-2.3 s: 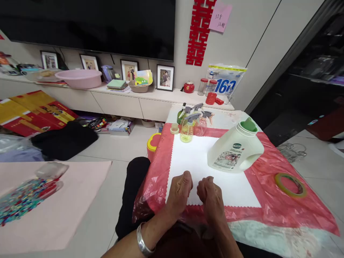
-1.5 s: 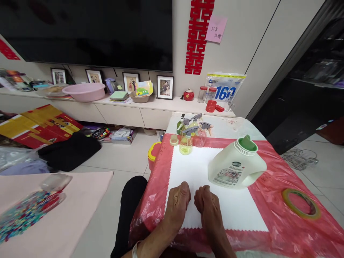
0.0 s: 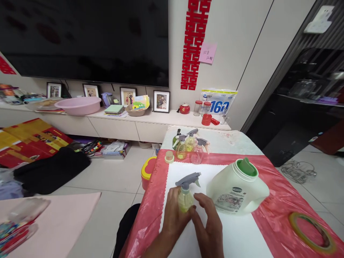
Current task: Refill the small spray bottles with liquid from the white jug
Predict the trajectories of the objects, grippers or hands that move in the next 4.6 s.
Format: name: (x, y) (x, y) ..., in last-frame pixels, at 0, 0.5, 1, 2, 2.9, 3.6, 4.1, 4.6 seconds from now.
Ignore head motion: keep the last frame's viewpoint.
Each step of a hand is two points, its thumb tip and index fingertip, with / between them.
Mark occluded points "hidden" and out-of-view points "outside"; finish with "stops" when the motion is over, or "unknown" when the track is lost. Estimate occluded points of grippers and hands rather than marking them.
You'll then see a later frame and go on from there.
small yellow spray bottle: (185, 201) hidden hidden (187, 212) (189, 209) stops
grey trigger spray head with tube: (188, 181) (189, 189) (188, 191) (188, 199) (221, 195) (179, 175) stops
right hand: (194, 209)/(194, 199) (183, 198)/(185, 195) (183, 201)/(180, 191) (187, 204)/(188, 192) (204, 194)/(210, 177) (181, 171)/(185, 172) unknown

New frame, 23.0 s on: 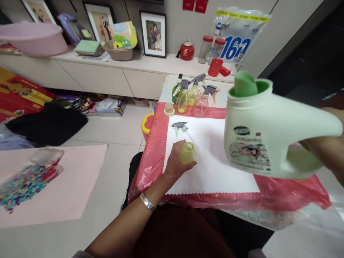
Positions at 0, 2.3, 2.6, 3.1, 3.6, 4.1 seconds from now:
grey trigger spray head with tube: (180, 126) (180, 126) (174, 122) (157, 110) (169, 112) (190, 139)
left hand: (195, 163)/(184, 142) (176, 132)/(172, 129) unknown

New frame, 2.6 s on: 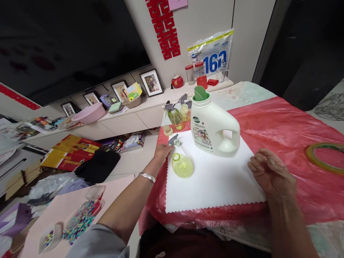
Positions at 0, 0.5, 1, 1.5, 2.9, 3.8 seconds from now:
grey trigger spray head with tube: (168, 139) (144, 133) (138, 133) (168, 149) (171, 153) (171, 154)
right hand: (270, 161)/(261, 151) (263, 161)/(257, 152) (265, 161)/(258, 152) (262, 162)/(256, 152) (174, 158)/(173, 155) (176, 160)/(173, 155)

